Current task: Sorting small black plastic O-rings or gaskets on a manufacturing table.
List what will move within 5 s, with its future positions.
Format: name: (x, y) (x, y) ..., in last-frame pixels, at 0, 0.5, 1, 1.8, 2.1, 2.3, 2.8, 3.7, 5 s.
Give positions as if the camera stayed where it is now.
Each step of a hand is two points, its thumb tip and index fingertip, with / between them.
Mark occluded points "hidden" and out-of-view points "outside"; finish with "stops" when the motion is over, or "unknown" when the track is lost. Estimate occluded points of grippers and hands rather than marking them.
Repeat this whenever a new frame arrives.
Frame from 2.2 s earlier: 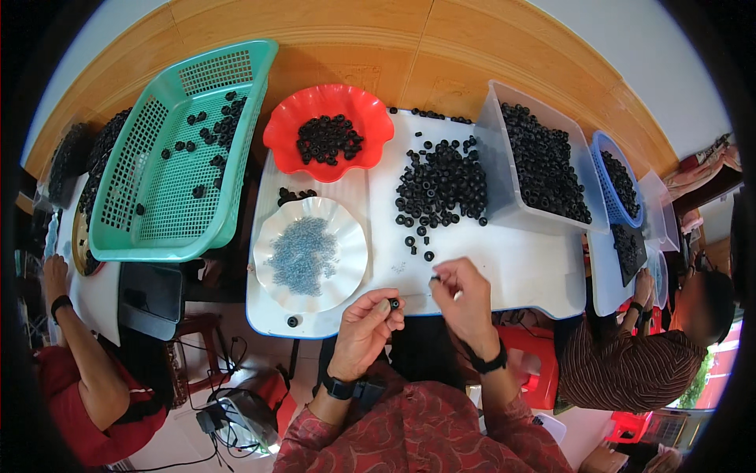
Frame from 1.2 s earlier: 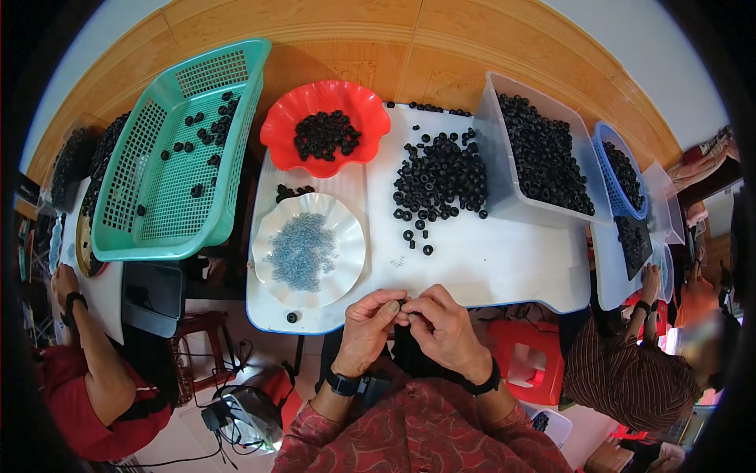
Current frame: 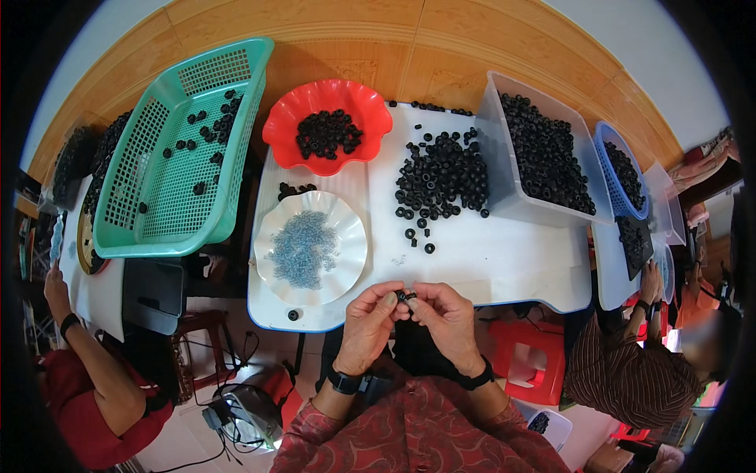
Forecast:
left hand: (390, 297)/(400, 284) (389, 296)/(399, 283) (388, 297)/(398, 283) (392, 298)/(399, 286) (392, 297)/(400, 286) (392, 296)/(401, 285) (394, 300)/(401, 288) (406, 304)/(405, 288) (379, 304)/(396, 294)
right hand: (415, 303)/(416, 290) (415, 300)/(414, 290) (412, 303)/(412, 292) (414, 302)/(414, 292) (415, 303)/(415, 292) (415, 303)/(417, 293) (415, 302)/(417, 294) (412, 305)/(413, 295) (380, 331)/(404, 285)

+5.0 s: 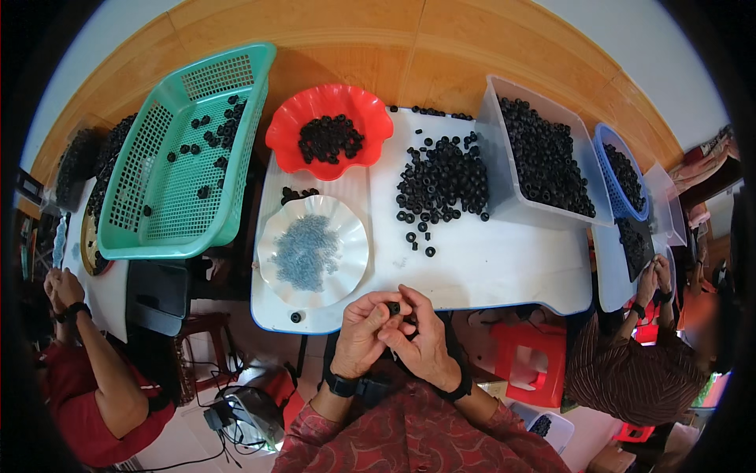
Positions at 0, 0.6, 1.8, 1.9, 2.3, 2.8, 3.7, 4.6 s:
black plastic ring: (392, 307) (369, 245) hidden hidden hidden hidden hidden hidden
black plastic ring: (430, 252) (430, 252) (430, 252) (430, 252) (430, 252) (430, 252) hidden (427, 285)
left hand: (380, 306)/(397, 297) (356, 238)/(369, 236) (396, 273)/(392, 261) (397, 272)/(394, 259) (401, 270)/(398, 264) (395, 272)/(398, 264) (429, 260)/(431, 246) (423, 295)/(423, 275)
right hand: (381, 333)/(405, 288) (398, 319)/(415, 289) outside outside/(632, 472) (450, 306)/(448, 291) (413, 274)/(410, 260) (454, 275)/(458, 270) (446, 294)/(446, 287)

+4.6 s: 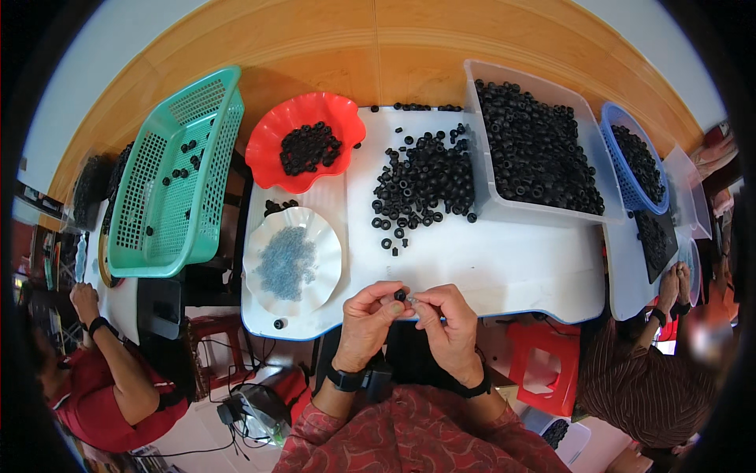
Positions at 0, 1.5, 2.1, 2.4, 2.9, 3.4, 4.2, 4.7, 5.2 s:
black plastic ring: (400, 296) (400, 342) (380, 321) (380, 314) (381, 316) (381, 314) (378, 314) (378, 314) (372, 310)
small black plastic insert: (395, 252) (395, 252) (395, 252) (395, 252) (395, 252) (395, 252) (399, 281) (397, 277) (400, 286)
left hand: (398, 305)/(398, 284) (398, 349)/(404, 327) (377, 323)/(385, 307) (375, 317)/(383, 301) (376, 317)/(386, 302) (375, 316)/(385, 303) (372, 315)/(382, 301) (371, 315)/(381, 302) (363, 311)/(376, 296)
right hand: (420, 305)/(420, 298) (410, 342)/(412, 340) (401, 308)/(403, 304) (416, 271)/(407, 259) (406, 262)/(402, 249) (417, 265)/(414, 255) (411, 287)/(417, 280) (409, 284)/(408, 269) (410, 290)/(408, 277)

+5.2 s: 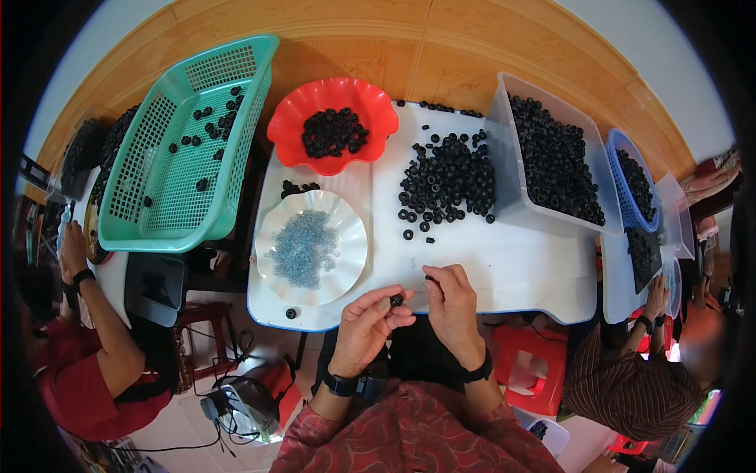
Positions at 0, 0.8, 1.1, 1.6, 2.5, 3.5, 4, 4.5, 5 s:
small black plastic insert: (429, 278) (414, 303) (412, 304) (410, 304) (411, 303) hidden hidden hidden hidden
left hand: (385, 302)/(399, 287) (387, 305)/(398, 291) (387, 305)/(400, 290) (390, 307)/(400, 292) (394, 305)/(401, 293) (406, 307)/(406, 292) (399, 306)/(405, 298) (380, 301)/(394, 288) (374, 303)/(393, 289)
right hand: (431, 283)/(430, 270) (415, 310)/(415, 296) (413, 310)/(413, 295) (411, 311)/(411, 296) (415, 306)/(414, 294) (421, 309)/(427, 291) (377, 316)/(397, 292) (379, 323)/(400, 285) (379, 323)/(398, 287)

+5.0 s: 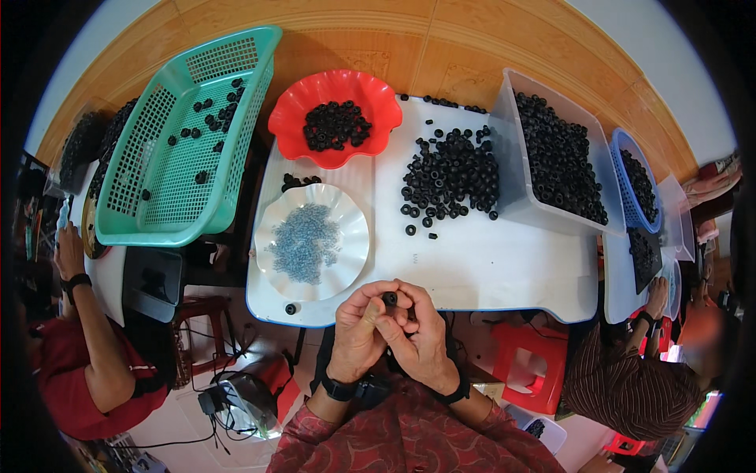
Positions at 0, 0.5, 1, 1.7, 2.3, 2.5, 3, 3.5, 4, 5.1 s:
black plastic ring: (389, 299) (395, 303) (391, 303) (349, 176) hidden hidden hidden hidden hidden hidden
black plastic ring: (410, 229) (410, 229) (410, 229) (410, 229) (410, 229) (411, 230) (418, 248) (394, 286) stops
left hand: (376, 300)/(395, 286) (392, 306)/(401, 290) (380, 303)/(399, 288) (335, 165)/(350, 164) (399, 224)/(398, 219) (415, 235)/(409, 220) (417, 255)/(420, 240) (389, 291)/(396, 273) (382, 294)/(391, 280) (383, 289)/(391, 275)
right hand: (380, 320)/(400, 283) (378, 311)/(396, 284) (372, 325)/(403, 276) (404, 302)/(415, 280) (439, 268)/(440, 254) (437, 270)/(439, 255) (438, 275)/(440, 260) (436, 275)/(437, 259) (421, 267)/(420, 252) (405, 292)/(407, 284)

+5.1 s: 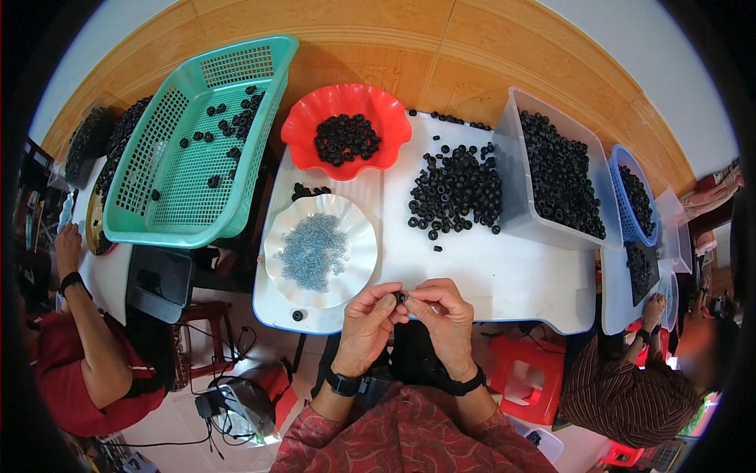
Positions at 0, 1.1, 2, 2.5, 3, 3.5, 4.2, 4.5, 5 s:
small black plastic insert: (437, 248) (437, 248) (437, 257) (429, 290) (424, 299) (421, 303) (414, 307) stops
left hand: (389, 298)/(397, 284) (390, 301)/(400, 288) (388, 302)/(399, 288) (388, 302)/(399, 289) (396, 303)/(407, 291) stops
right hand: (411, 302)/(413, 294) (408, 301)/(410, 296) (441, 260)/(441, 252) (436, 291)/(429, 280) (428, 303)/(425, 293) (423, 307)/(423, 298) (418, 311)/(418, 302) stops

